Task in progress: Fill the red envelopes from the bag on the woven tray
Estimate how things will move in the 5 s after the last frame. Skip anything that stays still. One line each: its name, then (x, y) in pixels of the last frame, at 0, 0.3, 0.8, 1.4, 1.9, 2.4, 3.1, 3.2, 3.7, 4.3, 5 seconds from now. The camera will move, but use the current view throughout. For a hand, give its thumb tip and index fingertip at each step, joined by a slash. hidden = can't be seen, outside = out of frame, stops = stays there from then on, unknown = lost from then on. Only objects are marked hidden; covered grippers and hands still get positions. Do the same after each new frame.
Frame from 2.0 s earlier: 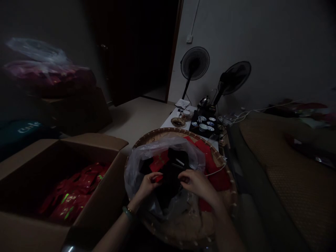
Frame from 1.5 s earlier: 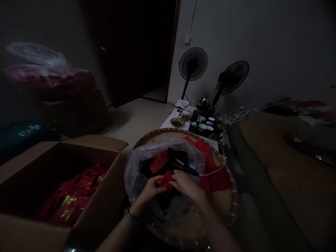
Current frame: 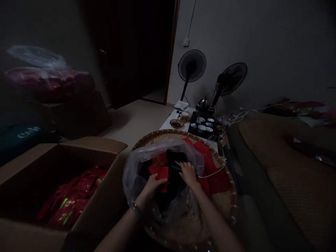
red foil envelope: (163, 178) (164, 177) (173, 179) (172, 182) (172, 179) (170, 177) (170, 178) (170, 178) (170, 181) (169, 183) (167, 177)
left hand: (168, 179)/(166, 177) (169, 177)/(167, 175) (180, 180)/(177, 177) (167, 170)/(176, 176) (169, 171)/(174, 175) (166, 171)/(171, 176) (165, 172)/(171, 177) (166, 172)/(172, 177) (165, 174)/(171, 178) (169, 179)/(169, 176) (172, 186)/(170, 182)
right hand: (181, 173)/(180, 162) (181, 171)/(181, 161) (176, 172)/(175, 165) (176, 172)/(175, 166) (178, 171)/(176, 164) (181, 171)/(179, 164) (180, 165)/(181, 159) (178, 164)/(177, 161) (173, 169)/(173, 170) (172, 172)/(173, 173) (182, 167)/(180, 161)

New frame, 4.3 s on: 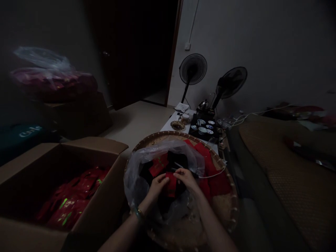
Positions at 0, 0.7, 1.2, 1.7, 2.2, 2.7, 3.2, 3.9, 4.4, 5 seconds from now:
red foil envelope: (170, 184) (168, 178) (172, 181) (122, 169) hidden hidden hidden hidden hidden hidden
red foil envelope: hidden hidden hidden (159, 165) (156, 166) (160, 173) (160, 194) (159, 189) (163, 189) (160, 190)
left hand: (170, 180)/(170, 178) (173, 187)/(171, 183) (177, 191)/(174, 187) (139, 166)/(140, 165) (139, 169)/(138, 165) (160, 181)/(160, 168) (164, 185)/(166, 190) (161, 191)/(165, 196) (161, 191)/(163, 195) (163, 191)/(164, 185)
right hand: (173, 174)/(174, 175) (183, 169)/(181, 162) (180, 173)/(178, 168) (178, 173)/(177, 165) (152, 174)/(154, 168) (169, 170)/(166, 172) (165, 181)/(163, 171) (168, 187)/(166, 186) (167, 191)/(163, 187) (162, 201)/(156, 199)

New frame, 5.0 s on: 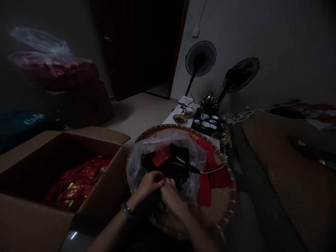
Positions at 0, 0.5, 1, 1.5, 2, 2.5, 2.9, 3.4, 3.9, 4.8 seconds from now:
left hand: (164, 181)/(165, 176) (155, 177)/(159, 176) (155, 176)/(161, 174) (156, 178)/(163, 174) (156, 176)/(162, 173) (157, 176)/(162, 173) (158, 176)/(163, 174) (158, 176)/(163, 174) (160, 177)/(163, 176) (158, 178)/(165, 171)
right hand: (163, 190)/(157, 188) (163, 186)/(156, 184) (169, 178)/(161, 168) (170, 180)/(163, 171) (173, 177)/(173, 169) (175, 171)/(174, 170) (179, 167)/(174, 168) (179, 169)/(176, 168) (175, 172)/(170, 167) (168, 180)/(162, 176)

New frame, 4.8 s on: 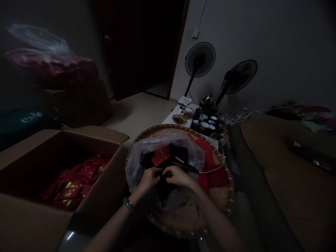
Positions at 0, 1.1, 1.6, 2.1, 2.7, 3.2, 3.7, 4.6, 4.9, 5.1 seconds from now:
red foil envelope: (160, 175) (160, 174) (160, 174) (159, 175) (160, 175) (166, 179) (167, 179) (165, 178) (164, 180) (163, 182)
left hand: (158, 178)/(164, 170) (158, 177)/(164, 170) (156, 176)/(162, 165) (156, 175)/(161, 164) (157, 173)/(160, 164) (164, 189)/(167, 177) (166, 188)/(169, 177) (164, 167)/(164, 168) stops
right hand: (167, 180)/(162, 175) (165, 175)/(162, 172) (165, 178)/(160, 176) (164, 179)/(160, 179) (165, 179)/(162, 179) (171, 169)/(173, 175) (168, 174)/(172, 179) (168, 172)/(171, 172) (167, 170)/(168, 170) (167, 171)/(168, 170)

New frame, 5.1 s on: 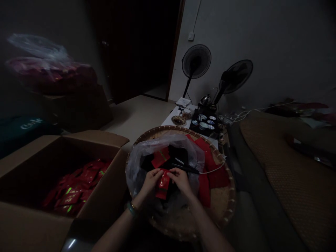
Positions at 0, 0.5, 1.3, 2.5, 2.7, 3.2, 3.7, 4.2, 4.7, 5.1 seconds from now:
red foil envelope: (163, 184) (166, 186) (165, 184) (175, 178) (175, 179) (174, 178) (173, 177) (173, 177) (171, 175) (170, 175)
left hand: (164, 171)/(165, 173) (174, 193)/(169, 187) (169, 180)/(169, 182) (182, 185)/(179, 176) (180, 191)/(178, 183) (178, 190)/(177, 183) (177, 191)/(177, 182) (176, 190)/(175, 182) (174, 189)/(174, 182) (172, 177)/(171, 170)
right hand: (167, 172)/(168, 172) (166, 172)/(168, 172) (175, 164)/(173, 165) (180, 170)/(178, 164) (180, 169)/(178, 163) (179, 170)/(177, 162) (181, 170)/(180, 163) (179, 169)/(178, 163) (183, 165)/(185, 157) (174, 167)/(174, 169)

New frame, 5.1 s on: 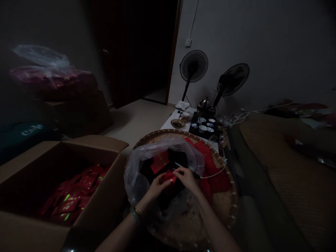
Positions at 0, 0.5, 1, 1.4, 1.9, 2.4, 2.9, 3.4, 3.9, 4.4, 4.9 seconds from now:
red foil envelope: (169, 180) (167, 193) hidden hidden hidden hidden hidden hidden hidden hidden hidden
red foil envelope: hidden (159, 163) (158, 164) (155, 167) (157, 166) (161, 175) (164, 188) (161, 187) (158, 201) (168, 185) (168, 187)
left hand: (171, 181)/(170, 175) (167, 176)/(167, 185) (114, 168)/(122, 162) (148, 171)/(148, 167) (151, 168)/(149, 164) (160, 180)/(160, 169) (160, 180)/(162, 175) (162, 186)/(161, 188) (165, 193)/(160, 197) (160, 183)/(163, 186) (160, 182)/(163, 189)
right hand: (173, 172)/(172, 174) (169, 177)/(171, 177) (160, 168)/(166, 156) (156, 174)/(160, 157) (167, 171)/(162, 160) (165, 181)/(163, 168) (167, 182)/(166, 170) (163, 193)/(157, 182) (154, 208)/(155, 200) (170, 183)/(165, 183) (168, 187)/(168, 191)

